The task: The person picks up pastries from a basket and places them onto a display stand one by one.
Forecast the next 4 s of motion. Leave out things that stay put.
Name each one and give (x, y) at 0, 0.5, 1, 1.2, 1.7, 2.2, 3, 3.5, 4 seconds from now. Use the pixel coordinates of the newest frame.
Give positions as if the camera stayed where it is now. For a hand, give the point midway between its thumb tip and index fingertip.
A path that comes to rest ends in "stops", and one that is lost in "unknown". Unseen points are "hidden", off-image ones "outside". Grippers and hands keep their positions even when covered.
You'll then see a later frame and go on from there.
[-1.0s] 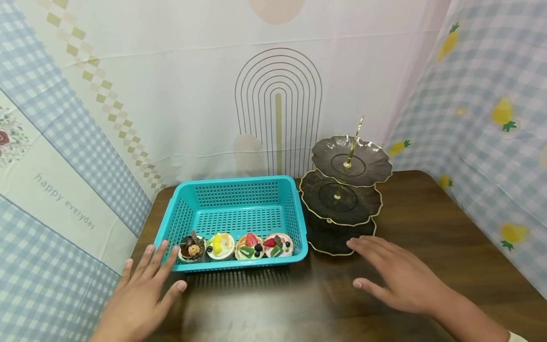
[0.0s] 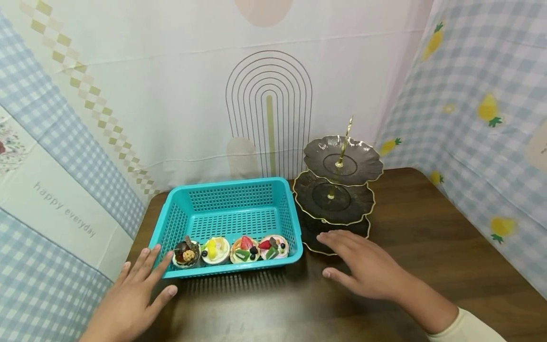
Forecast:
pink cream fruit tart: (273, 248) (273, 248) (273, 248) (273, 248) (273, 248) (269, 248) (269, 247) (267, 243) (267, 238)
left hand: (176, 268) (184, 288) stops
right hand: (322, 253) (297, 249) (277, 240) (273, 239) (274, 243) (275, 245) (275, 243) (272, 241) (269, 234)

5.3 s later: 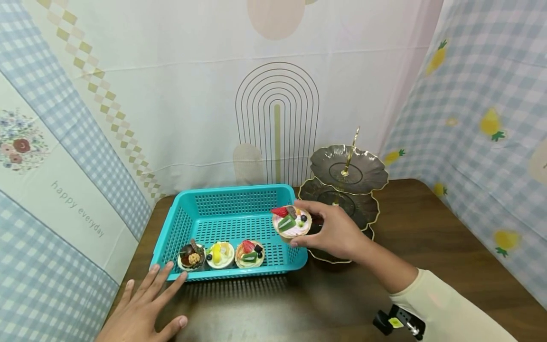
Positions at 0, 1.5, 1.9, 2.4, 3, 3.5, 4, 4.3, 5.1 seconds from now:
pink cream fruit tart: (291, 223) (344, 173) (350, 170) stops
right hand: (294, 222) (346, 171) (350, 168) (350, 168) (352, 167) (356, 163) (325, 200) (308, 217) (280, 238)

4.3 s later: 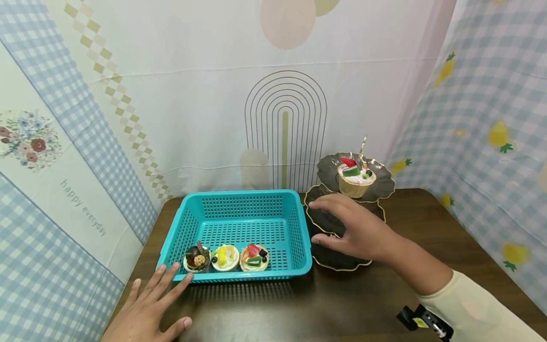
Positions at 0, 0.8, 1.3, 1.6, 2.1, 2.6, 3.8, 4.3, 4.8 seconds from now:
right hand: (313, 223) (284, 242) (275, 245) (271, 247) (268, 250) (265, 254) (260, 259) (258, 258) (258, 253)

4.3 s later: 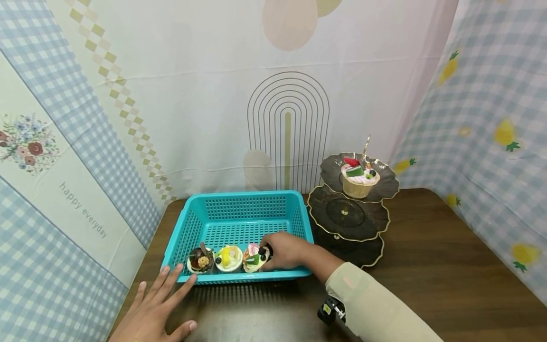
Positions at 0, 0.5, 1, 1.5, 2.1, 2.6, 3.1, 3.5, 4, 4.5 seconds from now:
pale cream strawberry tart: (257, 257) (256, 253) (263, 244) (276, 234) (299, 222) (317, 218) (333, 215) (341, 214) (343, 212) (345, 212)
right hand: (262, 259) (262, 254) (269, 244) (283, 236) (306, 226) (323, 222) (339, 216) (347, 215) (351, 214) (352, 214)

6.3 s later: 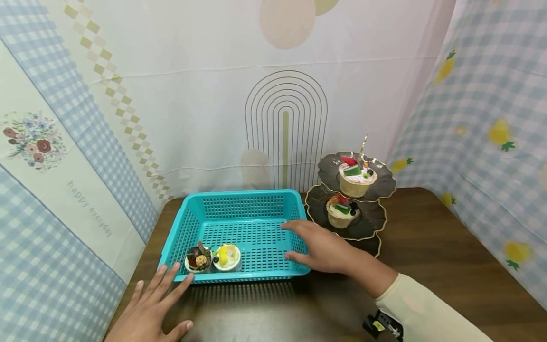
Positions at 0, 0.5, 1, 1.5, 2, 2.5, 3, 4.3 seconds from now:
yellow fruit cream cupcake: (227, 257) (227, 257) (227, 257) (227, 257) (227, 257) (227, 257) (227, 258) (258, 242)
right hand: (285, 240) (263, 247) (254, 249) (245, 250) (239, 253) (236, 257) (233, 259) (261, 240)

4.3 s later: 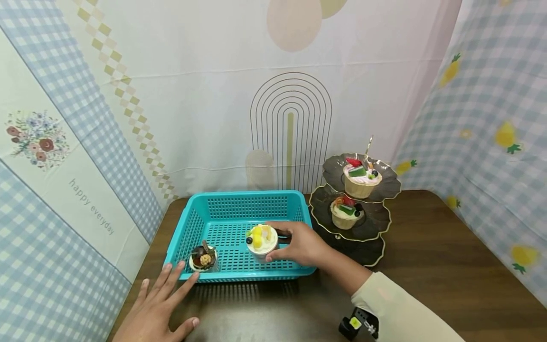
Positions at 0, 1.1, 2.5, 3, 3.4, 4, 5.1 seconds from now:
yellow fruit cream cupcake: (262, 241) (318, 253) (350, 257) (352, 248) (353, 246) (353, 245) (351, 241)
right hand: (266, 240) (322, 251) (355, 257) (357, 250) (360, 250) (362, 245) (335, 257)

